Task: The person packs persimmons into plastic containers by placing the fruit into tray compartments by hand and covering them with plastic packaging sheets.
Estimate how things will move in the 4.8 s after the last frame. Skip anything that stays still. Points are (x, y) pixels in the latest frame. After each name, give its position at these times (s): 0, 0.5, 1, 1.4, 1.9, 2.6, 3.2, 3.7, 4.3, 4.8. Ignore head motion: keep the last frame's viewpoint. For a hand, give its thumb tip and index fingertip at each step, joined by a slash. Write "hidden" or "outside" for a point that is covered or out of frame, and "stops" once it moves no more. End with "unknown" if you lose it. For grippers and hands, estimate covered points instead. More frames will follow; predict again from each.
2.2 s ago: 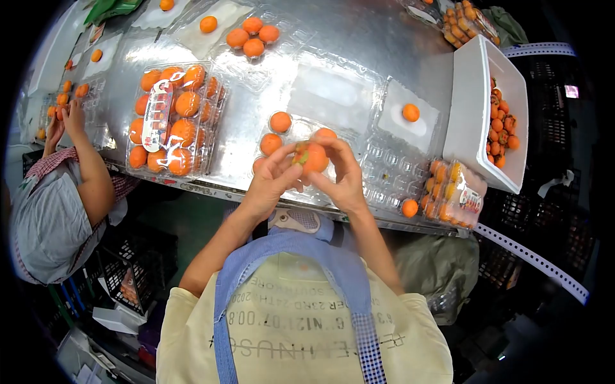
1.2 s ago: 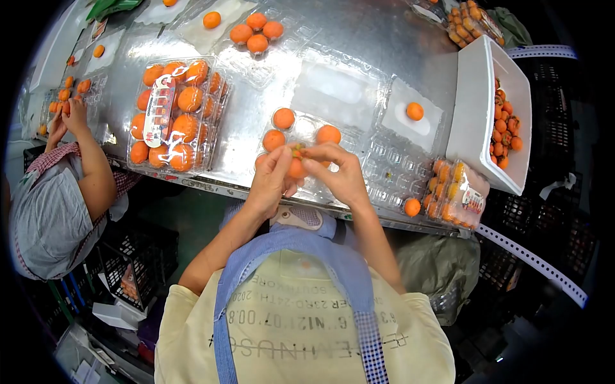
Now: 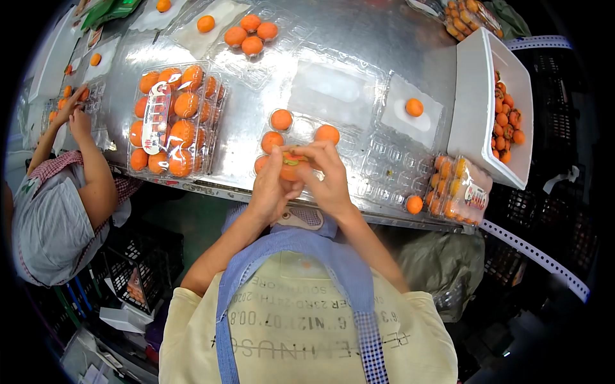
orange persimmon: (292, 167) (290, 166) (297, 162) (294, 166) (309, 163) (304, 163) (342, 147) hidden hidden hidden
orange persimmon: (282, 120) (282, 120) (282, 120) (282, 120) (282, 120) (282, 120) (282, 120) (282, 120) (281, 120) (299, 136)
left hand: (268, 146)/(301, 152) (263, 142)/(298, 147) (282, 155)/(300, 146) (279, 156)/(305, 159) (292, 155)/(305, 161) (283, 150)/(299, 160) (275, 148)/(292, 155) (278, 146)/(292, 152) (251, 141)/(262, 145) (279, 149)/(277, 135)
right hand: (295, 169)/(296, 153) (289, 185)/(299, 148) (295, 179)/(303, 146) (295, 183)/(305, 149) (313, 162)/(315, 160) (301, 180)/(311, 148) (359, 144)/(335, 140) (515, 146)/(506, 127) (281, 128)/(285, 112) (304, 144)/(303, 122)

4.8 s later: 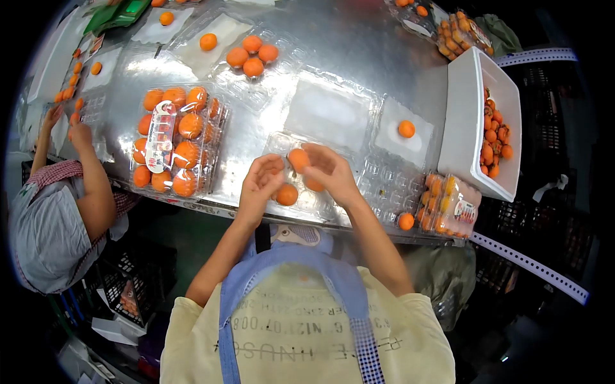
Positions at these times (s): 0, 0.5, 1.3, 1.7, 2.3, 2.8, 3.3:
orange persimmon: (299, 160) (310, 190) (327, 176) hidden hidden hidden hidden
left hand: (282, 173)/(279, 159) (317, 206)/(315, 170) (315, 203)/(306, 162) (293, 180)/(291, 163) (331, 168)/(342, 155) (368, 153)/(362, 132) (360, 141)/(367, 146)
right hand: (305, 168)/(303, 147) (326, 188)/(311, 174) (348, 172)/(328, 165) (496, 157)/(485, 138) (352, 123)/(337, 103) (400, 113)/(397, 95) (398, 118)/(395, 91)

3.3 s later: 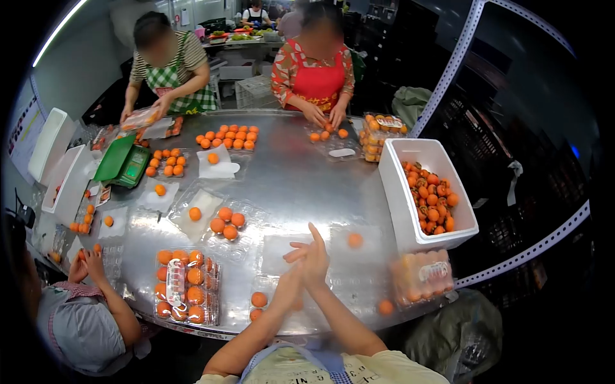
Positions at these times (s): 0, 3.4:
left hand: (298, 266)/(308, 266) outside
right hand: (308, 244)/(305, 227) (307, 284)/(305, 284)

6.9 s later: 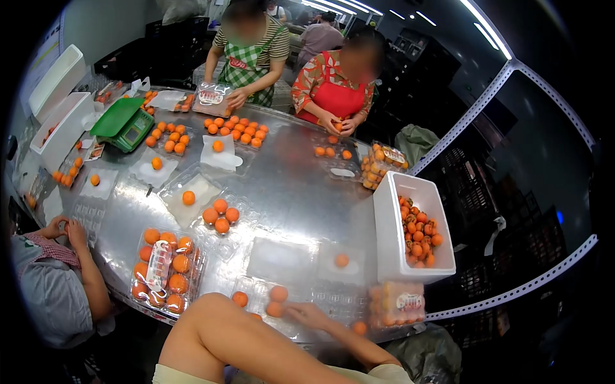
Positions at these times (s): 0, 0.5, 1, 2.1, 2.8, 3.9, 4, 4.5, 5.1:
orange persimmon: (279, 294) (279, 294) (279, 294) (284, 292) (272, 311) (287, 304) (301, 296) hidden hidden

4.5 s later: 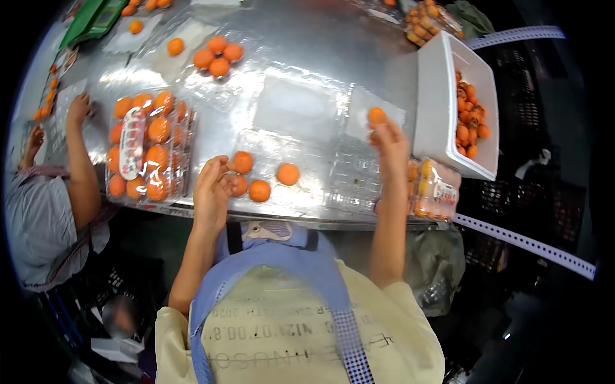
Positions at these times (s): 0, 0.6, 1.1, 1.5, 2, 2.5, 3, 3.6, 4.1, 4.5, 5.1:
orange persimmon: (242, 162) (241, 163) (253, 169) (250, 174) (288, 163) hidden hidden hidden hidden hidden hidden
left hand: (216, 163)/(227, 158) (205, 169)/(207, 164) (234, 171)/(239, 165) (248, 184)/(243, 161) (235, 180)/(238, 165) (224, 175)/(226, 169) (237, 180)/(236, 175) (237, 181)/(237, 174) (282, 181)/(288, 165) (280, 187)/(283, 165) (279, 183)/(284, 170)
right hand: (381, 127)/(377, 118) (242, 173)/(239, 151) (255, 179)/(255, 153) (256, 193)/(254, 159) (290, 172)/(291, 147) (460, 132)/(452, 121) (302, 184)/(307, 164) (300, 186)/(305, 163) (291, 197)/(297, 167) (287, 189)/(288, 167) (294, 180)/(290, 168)

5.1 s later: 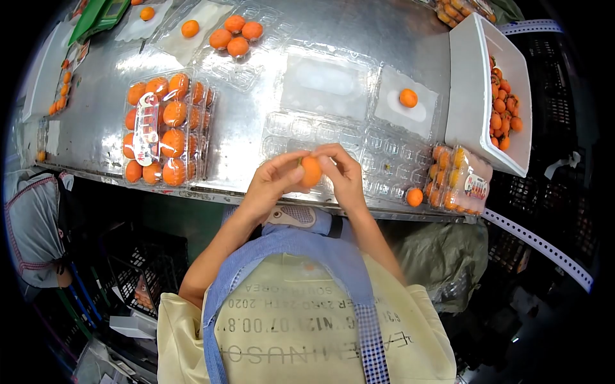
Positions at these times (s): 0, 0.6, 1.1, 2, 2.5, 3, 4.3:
orange persimmon: (309, 171) (306, 167) (301, 159) (290, 127) (289, 125) (289, 126) hidden
left hand: (301, 168)/(308, 154) (297, 163)/(305, 152) (302, 163)/(299, 147) (296, 124)/(292, 116) (291, 117)/(290, 111) (291, 119)/(292, 115) (284, 140)/(292, 142)
right hand: (318, 165)/(314, 153) (313, 176)/(311, 150) (294, 174)/(294, 142) (279, 133)/(275, 100) (280, 133)/(276, 100) (279, 135)/(272, 101) (279, 168)/(284, 138)

